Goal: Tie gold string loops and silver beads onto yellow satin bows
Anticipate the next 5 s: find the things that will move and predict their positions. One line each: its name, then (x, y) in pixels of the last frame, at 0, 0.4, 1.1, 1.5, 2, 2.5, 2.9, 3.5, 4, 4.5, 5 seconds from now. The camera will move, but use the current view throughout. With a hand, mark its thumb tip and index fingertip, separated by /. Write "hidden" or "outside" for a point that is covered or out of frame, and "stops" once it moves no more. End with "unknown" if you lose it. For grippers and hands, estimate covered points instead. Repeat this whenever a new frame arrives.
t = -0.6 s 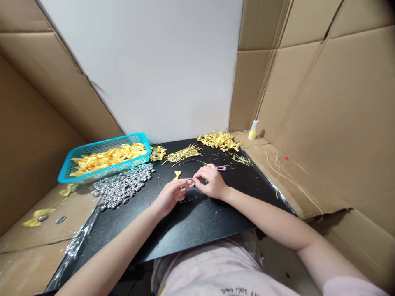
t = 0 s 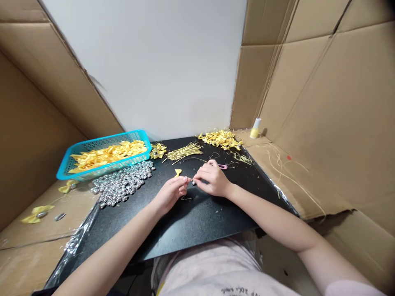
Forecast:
left hand: (189, 178)/(191, 182) (193, 183)/(194, 184) (192, 184)/(190, 189) (190, 183)/(190, 187) (188, 183)/(188, 186) (189, 181)/(188, 186) (188, 181)/(187, 186) (187, 182)/(188, 186) (188, 185)/(189, 189) (189, 187)/(189, 190) (190, 189)/(188, 192)
right hand: (194, 179)/(196, 182) (195, 181)/(196, 185) (192, 187)/(193, 180) (191, 184)/(194, 185) (191, 182)/(195, 184) (191, 181)/(193, 180) (188, 183)/(191, 184) (190, 184)/(193, 186) (193, 179)/(195, 182) (192, 179)/(193, 183) (191, 181)/(192, 185)

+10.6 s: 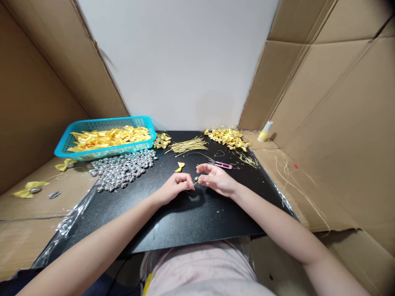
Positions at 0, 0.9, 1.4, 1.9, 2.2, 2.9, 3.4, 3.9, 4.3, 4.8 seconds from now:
gold string: (195, 183) (197, 190) (185, 197) stops
left hand: (193, 186)/(190, 191) (198, 185)/(197, 186) stops
right hand: (200, 179)/(199, 169) (199, 180)/(198, 171) (197, 181)/(199, 172) (198, 186)/(200, 182) (199, 181)/(200, 183) (197, 182)/(195, 175) (198, 183)/(196, 180) (197, 183)/(196, 182) (199, 183)/(197, 182) (199, 180)/(200, 177)

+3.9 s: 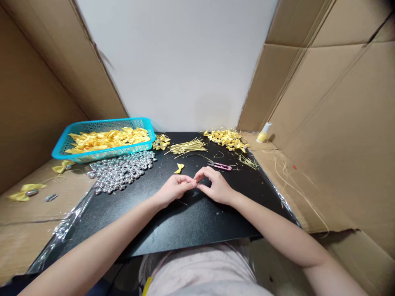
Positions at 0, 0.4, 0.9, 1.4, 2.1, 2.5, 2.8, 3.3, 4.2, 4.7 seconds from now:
right hand: (197, 185)/(196, 183) (198, 185)/(197, 184) (198, 181)/(199, 179) (195, 181)/(202, 174) (194, 185)/(203, 173) (196, 181)/(203, 171) (196, 181)/(204, 170) (199, 179)/(203, 167) (207, 169)/(210, 163) (200, 178)/(200, 181)

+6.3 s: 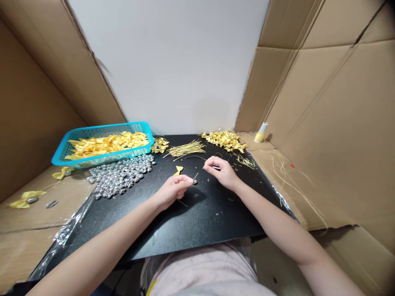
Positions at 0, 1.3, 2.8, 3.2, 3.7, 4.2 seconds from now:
gold string: (186, 188) (201, 169) (205, 152) (199, 166) (212, 167) (209, 172)
yellow satin bow: (178, 170) (178, 170) (182, 120) (182, 120) (190, 127) (190, 127)
left hand: (194, 181)/(190, 186) (197, 214)/(204, 205) (184, 122)/(174, 100) (179, 115)/(180, 116) (187, 128)/(182, 130) (187, 127)/(179, 130)
right hand: (204, 166)/(205, 170) (199, 174)/(196, 176) (199, 124)/(190, 133) (196, 131)/(183, 135) (206, 130)/(198, 142) (203, 134)/(196, 144)

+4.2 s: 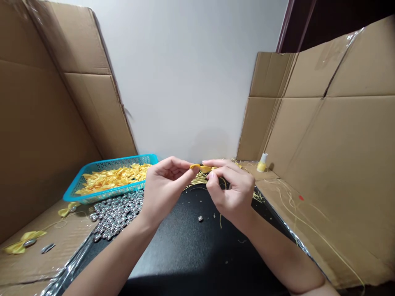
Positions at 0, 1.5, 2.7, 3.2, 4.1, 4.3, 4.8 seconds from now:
gold string: (220, 214) (217, 209) (218, 209) (217, 211) (203, 171) (211, 198) (205, 198)
yellow satin bow: (201, 168) (202, 168) (203, 167) (202, 167) (197, 160) stops
right hand: (214, 175)/(207, 185) (212, 177)/(207, 187) (213, 174)/(208, 185) (210, 173)/(205, 182) (200, 167)/(192, 172) (199, 170)/(195, 169) (196, 172)/(197, 175)

